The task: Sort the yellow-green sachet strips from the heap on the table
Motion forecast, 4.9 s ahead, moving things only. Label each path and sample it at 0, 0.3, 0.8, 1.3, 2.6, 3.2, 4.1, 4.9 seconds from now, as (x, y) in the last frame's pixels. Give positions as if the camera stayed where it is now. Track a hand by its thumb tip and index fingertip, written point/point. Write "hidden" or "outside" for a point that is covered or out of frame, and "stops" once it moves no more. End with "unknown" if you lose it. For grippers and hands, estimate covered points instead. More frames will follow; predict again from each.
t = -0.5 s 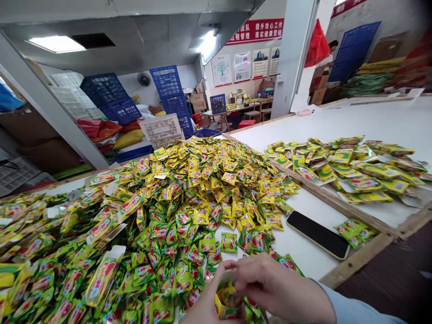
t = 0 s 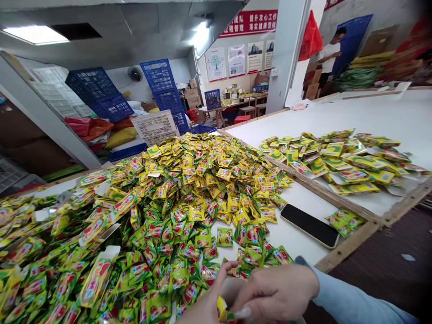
small yellow-green carton: (225, 310) (232, 300) (323, 130) hidden hidden hidden hidden hidden
small yellow-green carton: hidden hidden hidden hidden (138, 232) (185, 264) (212, 295) (221, 296)
bunch of yellow-green sachets: hidden hidden hidden (227, 246) (221, 252) (219, 275) (217, 277) hidden
left hand: outside/(239, 263) outside/(232, 249) (226, 235)/(219, 227) (219, 238)/(224, 240) (130, 234)/(128, 227) (198, 253)/(205, 251) outside/(234, 304) outside/(245, 286)
right hand: (247, 311)/outside (245, 298)/(242, 311) (241, 207)/(251, 208) (227, 238)/(231, 239) (219, 255)/(212, 234) (220, 281)/(217, 277) (227, 281)/(222, 280) (231, 290)/(223, 299)

